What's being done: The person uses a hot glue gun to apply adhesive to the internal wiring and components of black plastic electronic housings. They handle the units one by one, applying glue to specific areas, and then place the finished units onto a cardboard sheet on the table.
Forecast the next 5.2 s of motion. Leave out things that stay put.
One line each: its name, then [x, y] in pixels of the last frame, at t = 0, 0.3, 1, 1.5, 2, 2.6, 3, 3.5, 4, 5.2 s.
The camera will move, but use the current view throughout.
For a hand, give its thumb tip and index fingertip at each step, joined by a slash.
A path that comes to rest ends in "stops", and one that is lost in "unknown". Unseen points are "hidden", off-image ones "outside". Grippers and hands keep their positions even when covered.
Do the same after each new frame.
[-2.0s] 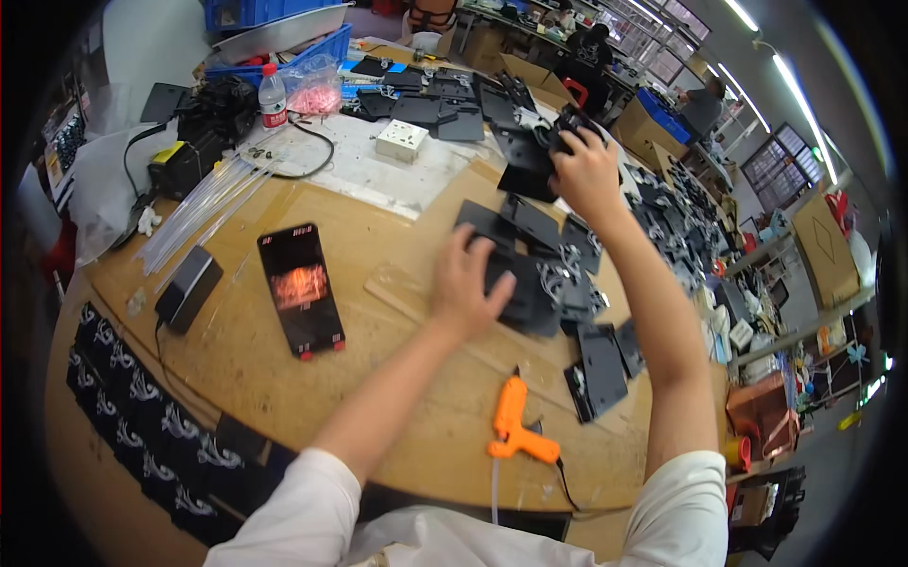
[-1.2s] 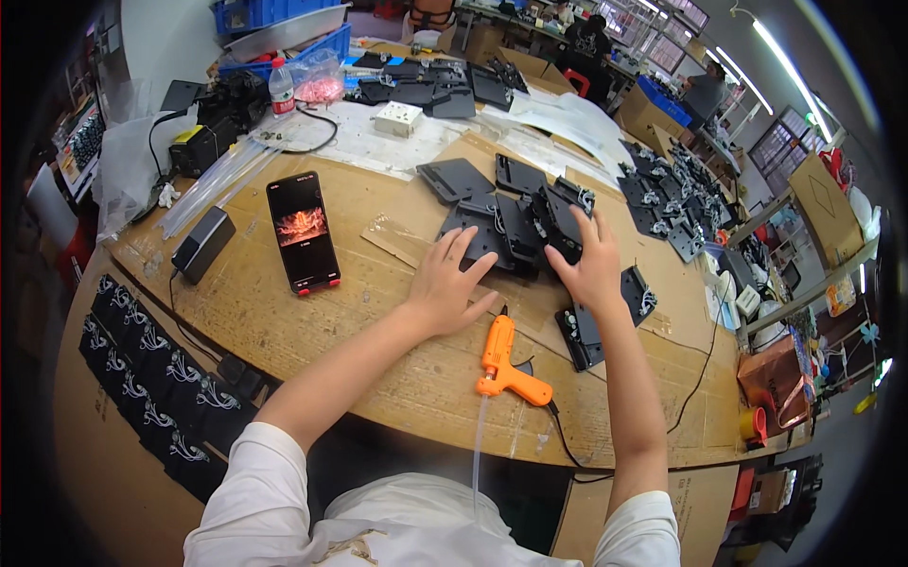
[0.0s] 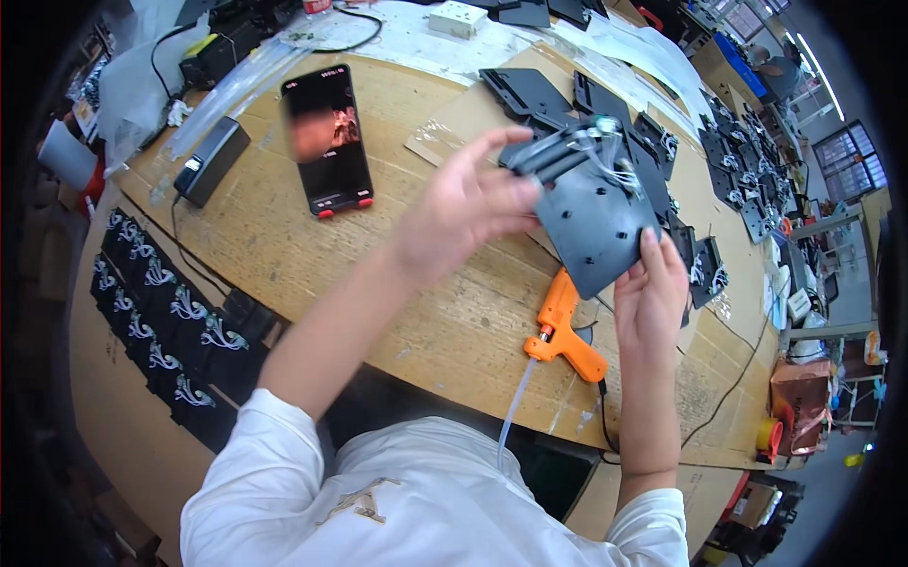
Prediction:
orange hot glue gun: [559, 323] [559, 323] [533, 343] [513, 362] [515, 358] [502, 359] [589, 311] [551, 323] [544, 322] [538, 322]
black plastic housing with wires: [593, 207] [456, 240] [454, 244] [441, 246] [429, 246] [413, 258] [423, 301] [433, 304] [429, 303] [422, 302]
left hand: [545, 194]/[534, 142] [460, 289]/[411, 206] [409, 300]/[442, 213] [396, 298]/[422, 211] [397, 294]/[414, 205] [392, 291]/[398, 198] [404, 331]/[405, 243] [393, 341]/[416, 252] [392, 339]/[412, 249] [398, 334]/[405, 245]
right hand: [646, 229]/[636, 221] [574, 335]/[594, 284] [524, 385]/[532, 361] [488, 396]/[511, 360] [491, 393]/[518, 366] [490, 390]/[519, 369] [620, 334]/[569, 336] [574, 347]/[539, 338] [562, 342]/[543, 354] [555, 347]/[535, 331]

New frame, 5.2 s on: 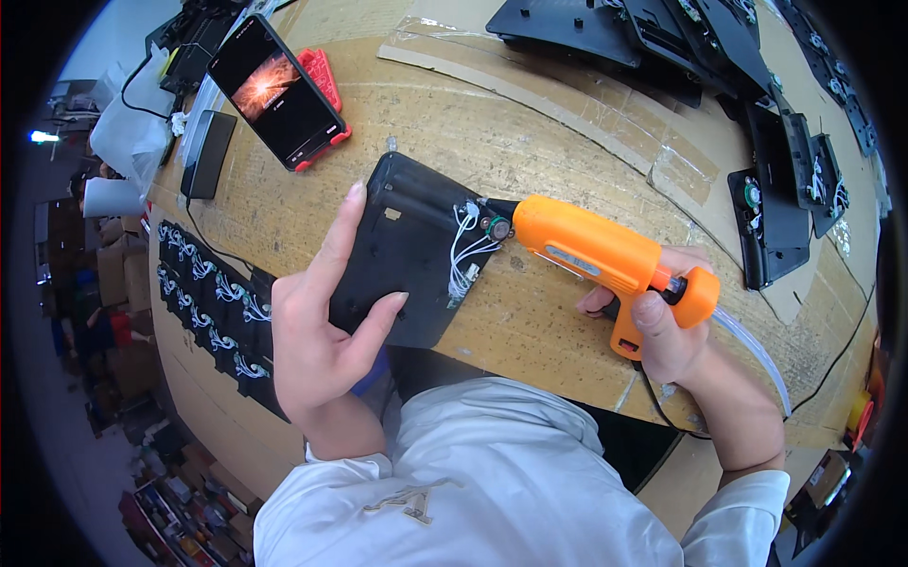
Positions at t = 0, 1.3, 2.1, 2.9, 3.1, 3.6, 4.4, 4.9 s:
orange hot glue gun: [603, 255] [576, 259] [640, 217] [697, 192] [706, 202] [647, 182] [619, 250] [606, 244]
black plastic housing with wires: [411, 252] [415, 263] [400, 239] [196, 377] [181, 336] [186, 310] [167, 325] [167, 325]
left hand: [392, 296]/[364, 185] [401, 302]/[360, 196] [369, 312]/[292, 221] [194, 391]/[180, 400] [179, 345]/[166, 357] [180, 319]/[174, 330] [392, 17]/outside outside
right hand: [609, 310]/[591, 274] [567, 310]/[598, 303] [663, 238]/[623, 241] [735, 207]/[692, 198] [731, 217]/[695, 188] [694, 202]/[644, 145] [607, 286]/[593, 275] [593, 281]/[594, 279]

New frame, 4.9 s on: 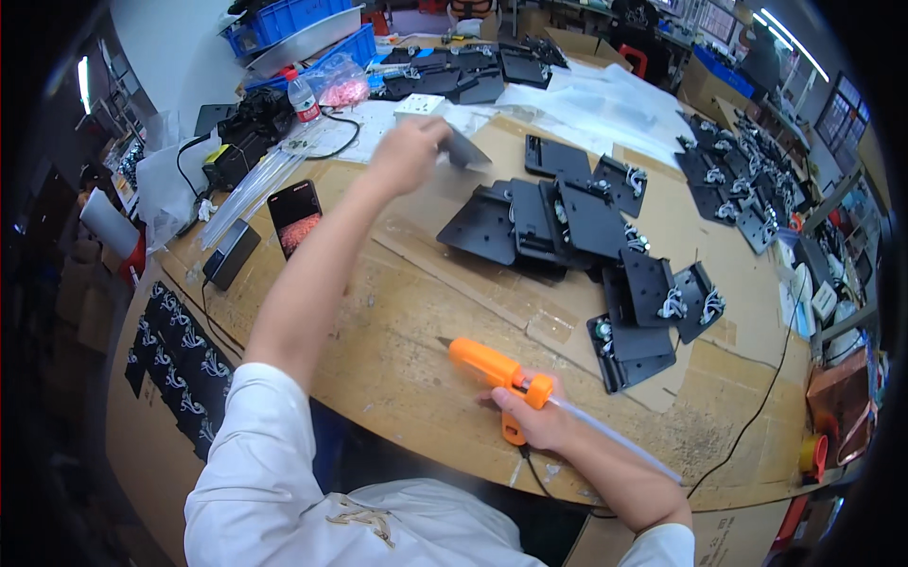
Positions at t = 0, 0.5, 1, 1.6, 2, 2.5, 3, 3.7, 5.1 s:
orange hot glue gun: [498, 373] [530, 359] [480, 408] [474, 418] [477, 418] [466, 427] [463, 416] [516, 376] [469, 394]
black plastic housing with wires: [461, 147] [304, 310] [355, 406] [356, 411] [356, 415] [362, 401] [366, 382] [328, 381] [390, 352]
left hand: [429, 151]/[441, 138] [312, 282]/[301, 249] [414, 315]/[406, 317] [410, 329]/[410, 316] [404, 328]/[408, 321] [402, 316]/[397, 317] [398, 321]/[395, 317] [328, 400]/[274, 352] [378, 338]/[380, 324]
right hand: [488, 395]/[491, 397] [540, 380]/[512, 371] [477, 446]/[483, 426] [464, 450]/[480, 434] [469, 453]/[489, 438] [463, 460]/[475, 441] [464, 444]/[486, 440] [535, 394]/[504, 399] [470, 412]/[474, 418]

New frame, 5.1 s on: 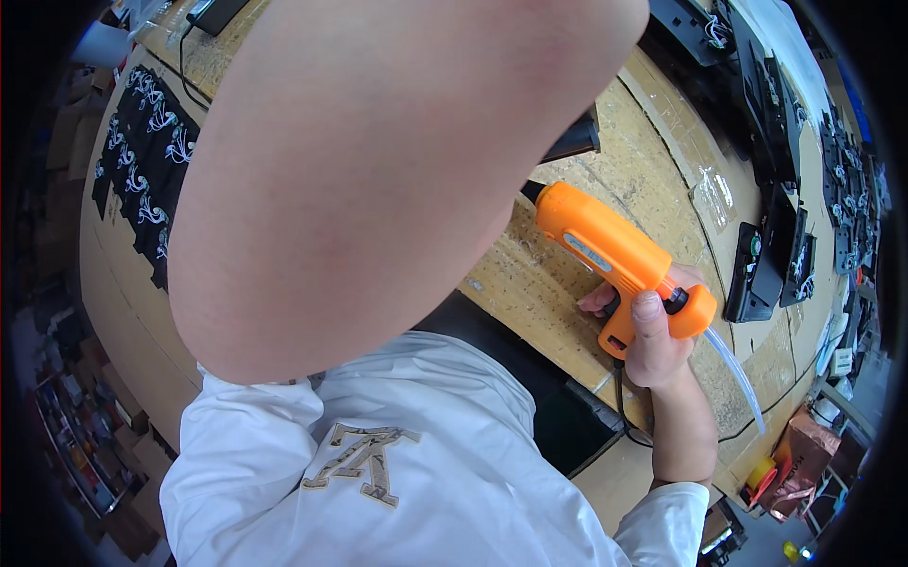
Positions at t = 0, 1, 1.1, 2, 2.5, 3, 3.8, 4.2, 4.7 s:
orange hot glue gun: [614, 255] [646, 265] [649, 267] [637, 265] [643, 264] [644, 253] [629, 282] [625, 294] [612, 303]
black plastic housing with wires: [573, 139] [440, 191] [445, 195] [447, 199] [448, 200] [447, 199] [448, 197] [430, 227] [430, 243]
left hand: [542, 98]/[570, 71] [399, 156]/[389, 118] [407, 165]/[398, 122] [411, 166]/[409, 130] [410, 170]/[408, 130] [410, 168]/[410, 130] [411, 168]/[403, 129] [389, 212]/[366, 122] [391, 253]/[363, 162]
right hand: [623, 293]/[597, 289] [671, 320]/[617, 270] [670, 321]/[621, 272] [665, 305]/[620, 282] [665, 299]/[624, 274] [668, 291]/[623, 266] [641, 334]/[615, 301] [600, 355]/[626, 329] [582, 363]/[624, 340]

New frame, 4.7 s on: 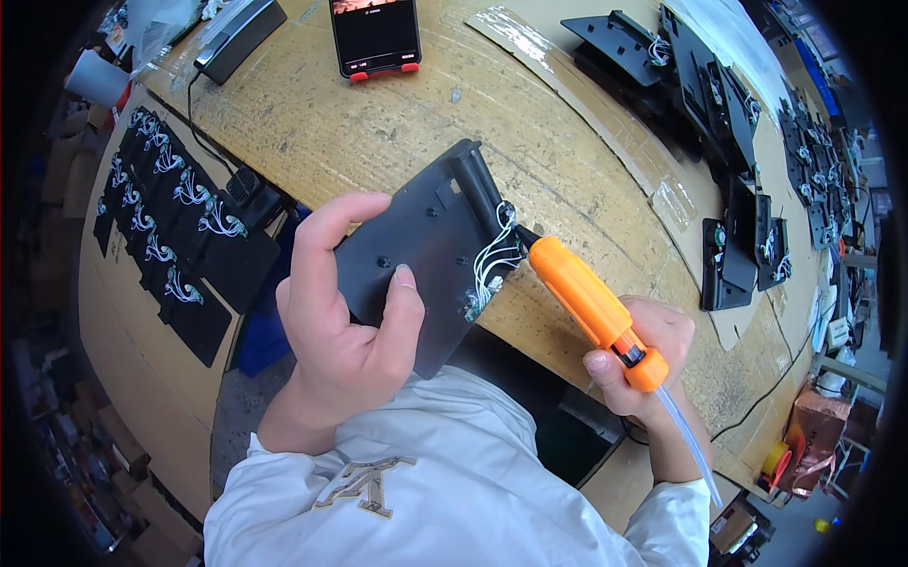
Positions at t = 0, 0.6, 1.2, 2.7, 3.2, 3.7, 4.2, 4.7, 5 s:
orange hot glue gun: [587, 303] [577, 319] [577, 322] [552, 343] [663, 246] [673, 233] [689, 238] [649, 243] [632, 245]
black plastic housing with wires: [428, 258] [454, 248] [470, 248] [445, 243] [343, 271] [106, 277] [106, 238] stops
left hand: [397, 270]/[375, 195] [424, 305]/[424, 239] [429, 316]/[450, 256] [411, 303]/[410, 225] [307, 288]/[298, 265] [116, 297]/[119, 293] [117, 260]/[125, 270] [66, 185]/[63, 179] [602, 48]/[616, 22]
right hand: [567, 357]/[604, 335] [551, 382]/[595, 340] [550, 379]/[595, 340] [535, 389]/[584, 355] [676, 266]/[654, 249] [701, 248]/[668, 188] [712, 250]/[693, 216] [660, 263]/[639, 242] [629, 268]/[614, 253]

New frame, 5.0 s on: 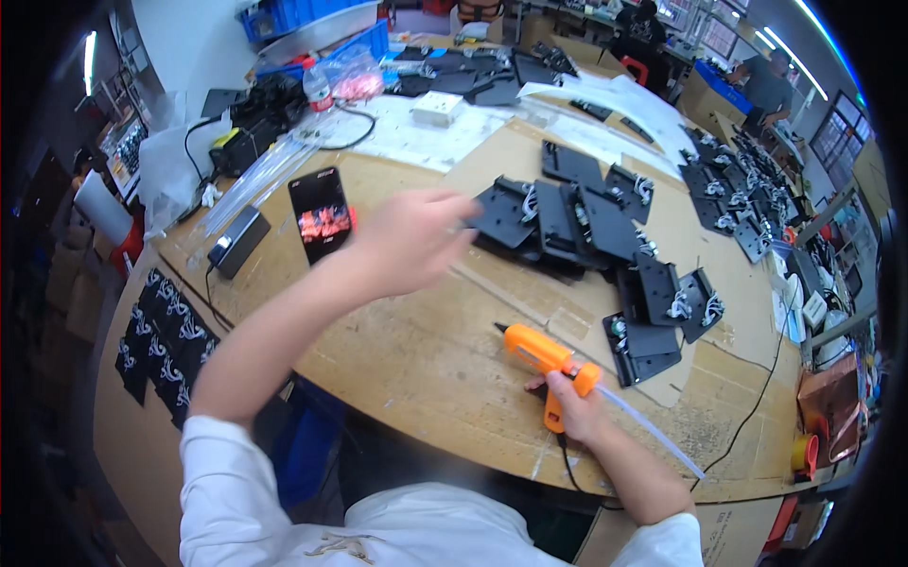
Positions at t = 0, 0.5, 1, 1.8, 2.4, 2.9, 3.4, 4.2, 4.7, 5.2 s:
orange hot glue gun: [548, 360] [531, 361] [543, 361] [504, 429] [509, 435] [512, 435] [506, 433] [518, 401] stops
black plastic housing with wires: [607, 225] [621, 230] [402, 372] [419, 392] [404, 391] [397, 392] [387, 388] [401, 374] stops
left hand: [463, 240]/[469, 215] [602, 261]/[628, 200] [419, 446]/[383, 283] [442, 438]/[430, 353] [371, 372]/[415, 321] [354, 354]/[406, 323] [346, 339]/[391, 321] [365, 422]/[401, 313] stops
right hand: [547, 378]/[538, 370] [528, 378]/[528, 382] [536, 381]/[530, 380] [504, 458]/[531, 448] [513, 464]/[537, 453] [518, 467]/[540, 454] [514, 461]/[538, 453] [523, 425]/[517, 422] [521, 425]/[527, 429] [518, 427]/[518, 424]

